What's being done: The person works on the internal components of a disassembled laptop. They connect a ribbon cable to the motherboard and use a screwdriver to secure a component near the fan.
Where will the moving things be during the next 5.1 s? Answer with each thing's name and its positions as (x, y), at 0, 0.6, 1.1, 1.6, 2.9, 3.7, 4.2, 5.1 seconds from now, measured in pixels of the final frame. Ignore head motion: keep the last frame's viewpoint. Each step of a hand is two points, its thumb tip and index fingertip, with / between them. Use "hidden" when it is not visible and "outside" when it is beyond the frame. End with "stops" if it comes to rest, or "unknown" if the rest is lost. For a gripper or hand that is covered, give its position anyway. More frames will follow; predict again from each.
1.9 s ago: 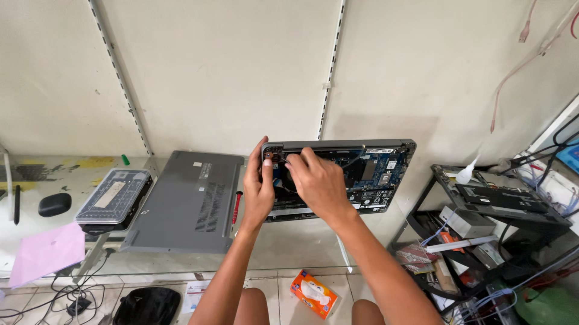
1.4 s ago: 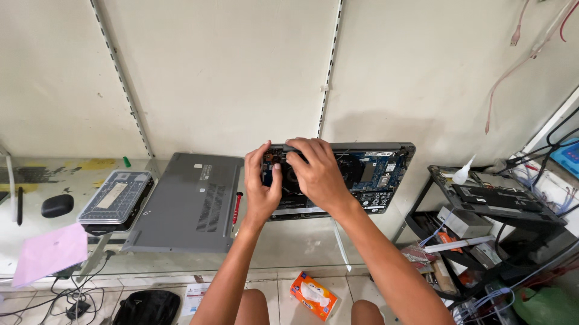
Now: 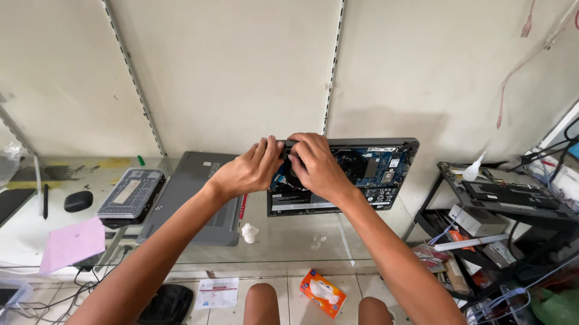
right hand: (290, 155)/(294, 156) (289, 156)/(293, 158) (292, 154)/(296, 158) (290, 153)/(294, 158) (292, 160)/(296, 159) (290, 162)/(284, 158) (283, 176)/(278, 165) (420, 163)/(431, 153)

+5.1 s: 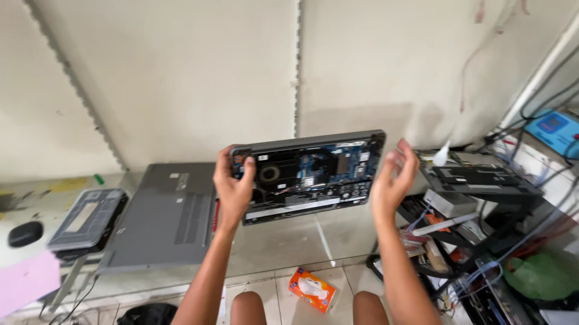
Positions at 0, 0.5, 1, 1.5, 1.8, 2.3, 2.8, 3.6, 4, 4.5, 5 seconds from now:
left hand: (247, 160)/(239, 148) (273, 144)/(265, 115) (373, 146)/(379, 132) (376, 143)/(378, 129) (376, 143)/(378, 130) (375, 144)/(377, 131) (379, 147)/(375, 132) (381, 146)/(375, 132) stops
right hand: (391, 156)/(400, 144) (376, 145)/(382, 132) (384, 152)/(389, 134) (384, 158)/(394, 152) (385, 157)/(388, 155) (386, 157)/(387, 156) (383, 157)/(387, 154) (381, 161)/(389, 149) (378, 160)/(390, 148) (378, 159)/(389, 148) (378, 160)/(379, 149)

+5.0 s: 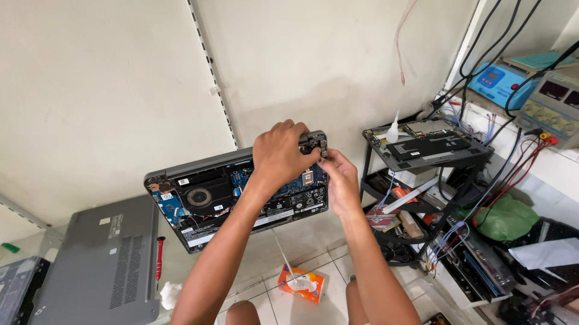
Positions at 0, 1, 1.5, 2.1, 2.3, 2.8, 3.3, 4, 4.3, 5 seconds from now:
open laptop with exposed motherboard: (245, 191) (245, 191) (245, 190) (244, 192) (248, 181) (241, 212) (209, 228) (213, 217) (212, 215) (211, 210)
left hand: (317, 150)/(304, 137) (314, 153)/(308, 136) (309, 153)/(309, 135) (315, 156)/(312, 140) (312, 147)/(306, 127) (210, 202)/(175, 186) (173, 217)/(141, 199) (178, 208)/(154, 188) (182, 206)/(155, 188) (179, 203)/(161, 192)
right hand: (319, 160)/(319, 148) (318, 162)/(322, 158) (321, 160)/(324, 160) (320, 169)/(320, 155) (324, 159)/(325, 140) (238, 196)/(219, 177) (190, 215)/(170, 204) (194, 203)/(178, 189) (191, 202)/(176, 188) (190, 201)/(181, 186)

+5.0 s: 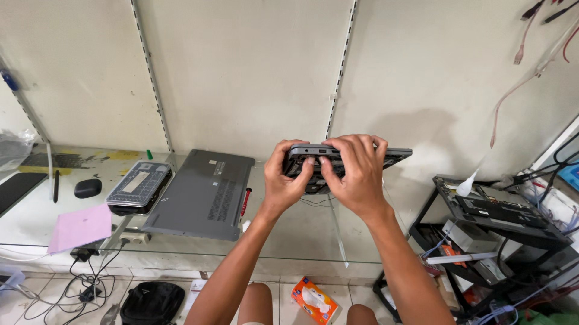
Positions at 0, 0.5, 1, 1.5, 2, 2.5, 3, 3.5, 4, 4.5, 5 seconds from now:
open laptop with exposed motherboard: (332, 169) (333, 165) (326, 155) (320, 146) (331, 140) (347, 178) (354, 184) (351, 185) (349, 185) (343, 217) (338, 218)
left hand: (311, 157)/(305, 144) (312, 150)/(306, 137) (304, 129)/(301, 117) (300, 120)/(288, 101) (274, 149)/(272, 140) (292, 148)/(286, 132) (299, 158)/(297, 145) (297, 160)/(296, 147) (292, 177)/(290, 172) (294, 204)/(286, 200) (287, 207)/(279, 208)
right hand: (321, 157)/(324, 143) (325, 150)/(324, 135) (316, 134)/(313, 116) (309, 105)/(309, 98) (390, 86)/(387, 86) (421, 161)/(418, 160) (424, 176)/(422, 172) (416, 197)/(415, 196) (415, 199)/(404, 199) (400, 213)/(406, 222) (393, 210)/(399, 220)

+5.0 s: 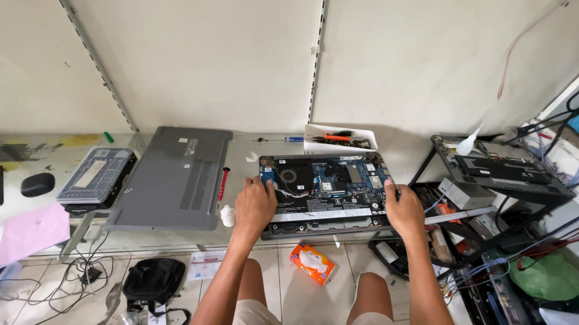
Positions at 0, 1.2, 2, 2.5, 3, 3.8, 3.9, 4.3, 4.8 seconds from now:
left hand: (269, 184)/(261, 185) (263, 189)/(255, 187) (267, 160)/(271, 160) (273, 166)/(272, 164) (273, 171)/(273, 165) (268, 173)/(271, 171) (268, 172)/(271, 170) (266, 173)/(269, 174) (265, 169)/(270, 175)
right hand: (386, 180)/(393, 189) (386, 184)/(390, 191) (279, 193)/(288, 186) (287, 186)/(284, 186) (274, 186)/(270, 186) (284, 189)/(282, 189) (284, 190)/(283, 190) (284, 185)/(283, 186) (280, 187)/(280, 189)

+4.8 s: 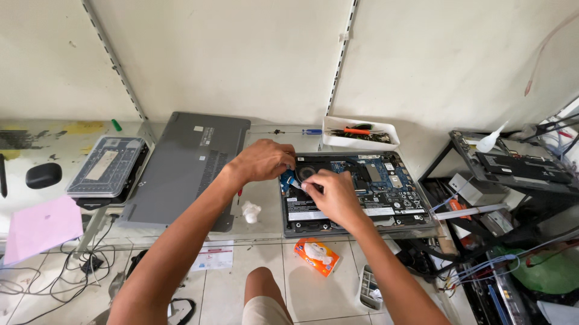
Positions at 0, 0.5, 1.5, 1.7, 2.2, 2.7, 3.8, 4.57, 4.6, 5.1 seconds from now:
right hand: (305, 185)/(304, 188) (300, 199)/(296, 190) (299, 199)/(295, 193) (298, 198)/(294, 193) (299, 199)/(295, 193) (300, 198)/(295, 193) (301, 196)/(294, 194) (297, 196)/(292, 194) (297, 196)/(292, 194) (302, 195)/(300, 193)

